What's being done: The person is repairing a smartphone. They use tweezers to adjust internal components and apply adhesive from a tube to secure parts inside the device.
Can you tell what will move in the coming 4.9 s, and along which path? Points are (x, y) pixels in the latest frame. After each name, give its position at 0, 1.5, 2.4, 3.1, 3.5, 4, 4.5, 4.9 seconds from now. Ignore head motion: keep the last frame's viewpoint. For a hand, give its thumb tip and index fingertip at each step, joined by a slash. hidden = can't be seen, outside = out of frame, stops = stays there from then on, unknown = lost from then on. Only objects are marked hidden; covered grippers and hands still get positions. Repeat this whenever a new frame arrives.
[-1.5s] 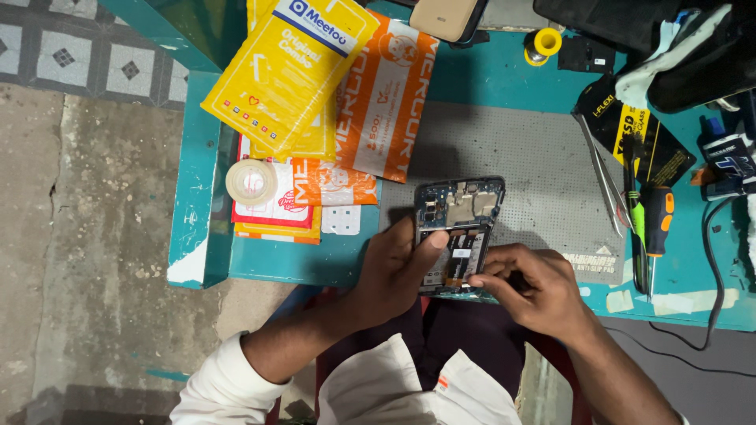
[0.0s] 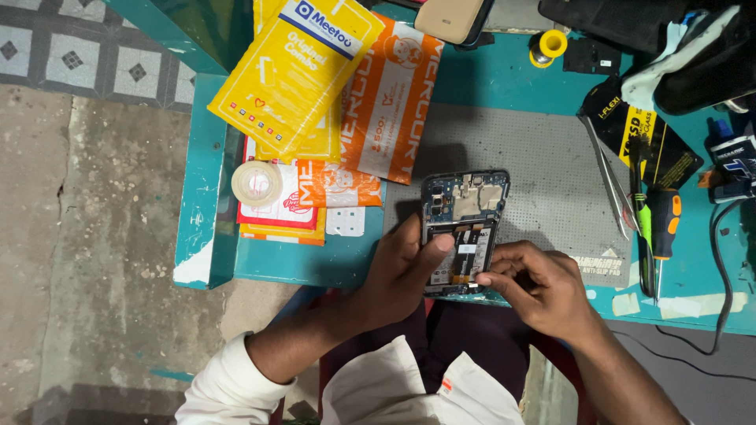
left hand: (445, 240)/(461, 223) (446, 236)/(440, 241) (452, 240)/(451, 229) (459, 257)/(455, 238) (458, 257)/(455, 236) (461, 250)/(454, 234) (460, 247)/(457, 226) (459, 249)/(457, 228)

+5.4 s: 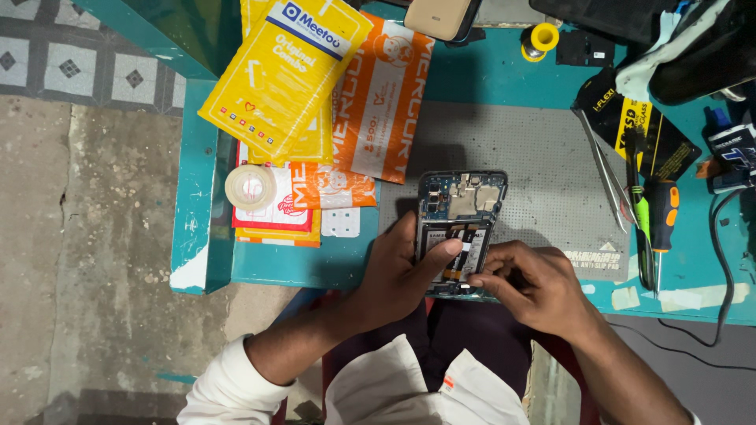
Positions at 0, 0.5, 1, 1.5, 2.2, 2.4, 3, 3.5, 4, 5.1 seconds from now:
opened smartphone: (458, 234) (457, 235) (457, 234) (457, 233) (454, 231) (454, 230) (474, 240) (472, 245) (472, 246) (454, 224)
left hand: (455, 244)/(455, 224) (454, 242)/(453, 223) (454, 240)/(452, 224) (455, 241)/(452, 222) (449, 239)/(450, 223) (449, 237)/(449, 223) (464, 256)/(457, 214) (466, 267)/(454, 221) (465, 270)/(457, 223) (454, 227)/(443, 185)
right hand: (479, 282)/(486, 266) (480, 282)/(485, 267) (479, 281)/(484, 267) (479, 281)/(486, 264) (480, 280)/(485, 259) (480, 279)/(486, 256) (466, 246)/(486, 210) (459, 256)/(486, 222) (459, 261)/(483, 225) (443, 202)/(452, 166)

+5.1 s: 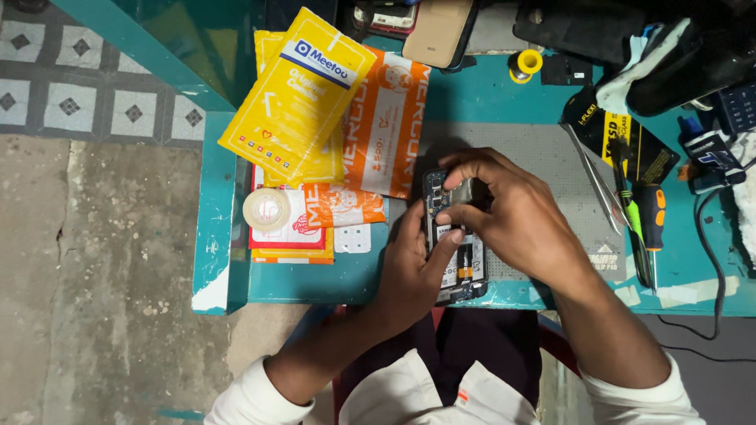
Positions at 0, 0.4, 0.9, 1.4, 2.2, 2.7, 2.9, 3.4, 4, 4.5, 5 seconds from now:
right hand: (445, 214)/(451, 181) (450, 240)/(451, 206) (459, 251)/(459, 215) (461, 241)/(462, 216) (470, 217)/(463, 205) (463, 223)/(457, 208) (462, 224)/(457, 207) (463, 220)/(457, 207) (465, 218)/(455, 211) (451, 219)/(461, 181) (459, 211)/(468, 195)

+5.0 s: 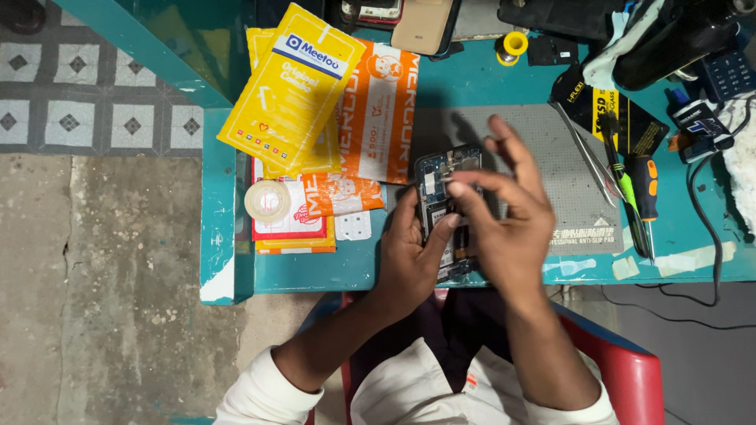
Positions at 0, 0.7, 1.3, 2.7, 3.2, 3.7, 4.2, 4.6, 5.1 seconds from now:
opened smartphone: (450, 215) (448, 213) (449, 215) (440, 215) (437, 217) (445, 221) (443, 220) (448, 225) (456, 232)
dark glass bottle with white label: (671, 44) (671, 44) (671, 44) (671, 44) (671, 44) (671, 44) (671, 44) (667, 42) (540, 109)
left hand: (450, 220)/(437, 182) (441, 223)/(428, 181) (442, 224)/(425, 182) (441, 214)/(427, 181) (437, 218)/(425, 184) (444, 219)/(435, 187) (443, 219)/(430, 184) (447, 223)/(434, 188) (457, 229)/(449, 192)
right hand: (451, 189)/(459, 172) (439, 214)/(446, 193) (437, 212)/(447, 200) (607, 160)/(612, 155) (627, 138)/(642, 127) (598, 145)/(603, 130) (634, 107)/(696, 78) (621, 60)/(695, 20) (513, 129)/(529, 96)

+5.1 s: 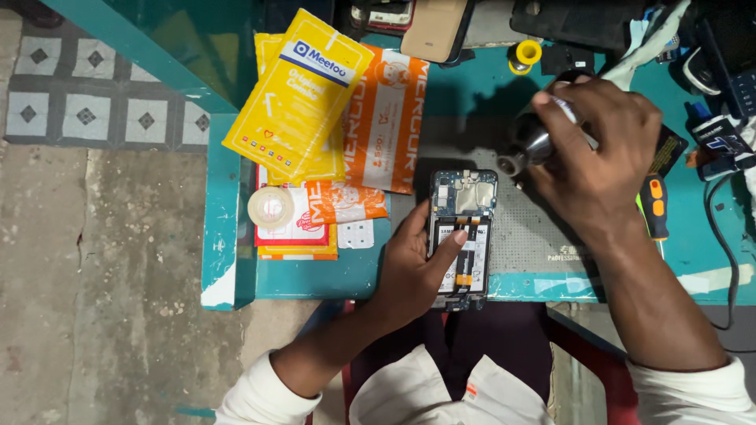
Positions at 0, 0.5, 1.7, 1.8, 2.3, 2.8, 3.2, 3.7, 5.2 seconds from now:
dark glass bottle with white label: (550, 120) (524, 126) (523, 126) (523, 126) (525, 126) (524, 126) (523, 127) (520, 131) (519, 134)
right hand: (524, 135)/(541, 103) (495, 134)/(495, 127) (500, 142)/(492, 134) (499, 143)/(491, 135) (500, 143)/(492, 134) (500, 143)/(494, 134) (498, 144)/(494, 137) (493, 153)/(490, 144) (488, 154)/(485, 147)

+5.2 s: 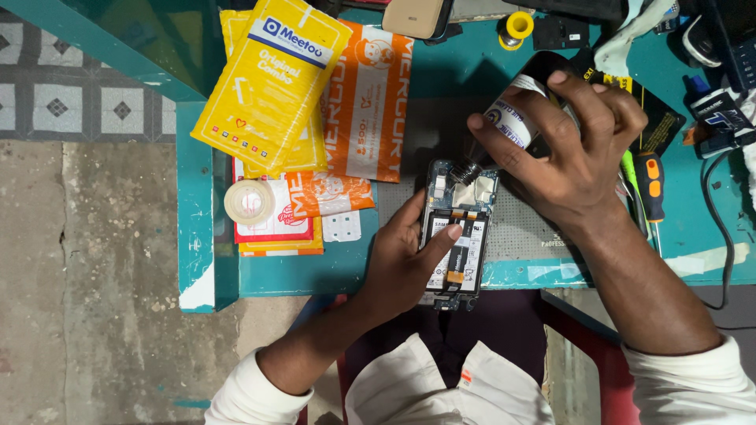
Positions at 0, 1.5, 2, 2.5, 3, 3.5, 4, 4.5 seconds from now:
opened smartphone: (456, 235) (446, 232) (439, 229) (446, 231) (453, 233) (459, 233) stops
dark glass bottle with white label: (515, 113) (697, 41) (688, 39) stops
green and black brush: (630, 172) (630, 172) (630, 172) (630, 172) (562, 124) (523, 127) (522, 110) (517, 107)
left hand: (457, 231)/(453, 186) (449, 227)/(441, 184) (440, 226)/(432, 185) (444, 228)/(437, 183) (451, 230)/(445, 185) (459, 230)/(457, 193) (461, 227)/(462, 189) (460, 229)/(455, 186)
right hand: (481, 136)/(477, 128) (656, 59)/(728, 16) (720, 51)/(731, 66) (619, 121)/(624, 111) (522, 161)/(512, 154) (483, 182)/(478, 169) (477, 172)/(472, 171) (479, 177)/(470, 177)

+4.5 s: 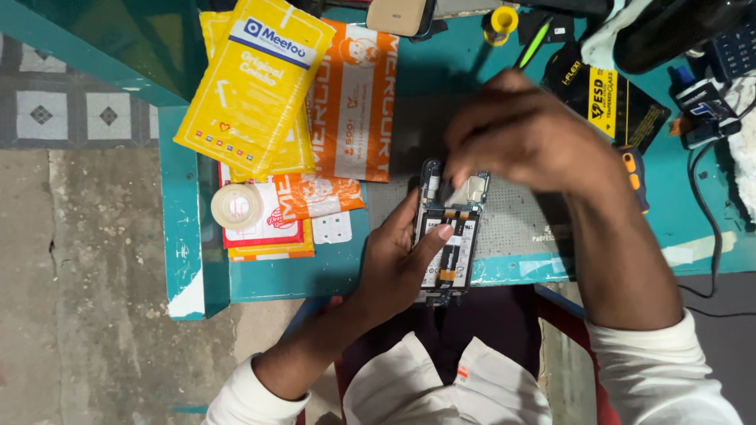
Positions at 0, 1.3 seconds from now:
green and black brush: (500, 104) (535, 90)
right hand: (465, 176)/(455, 176) (486, 145)/(484, 135)

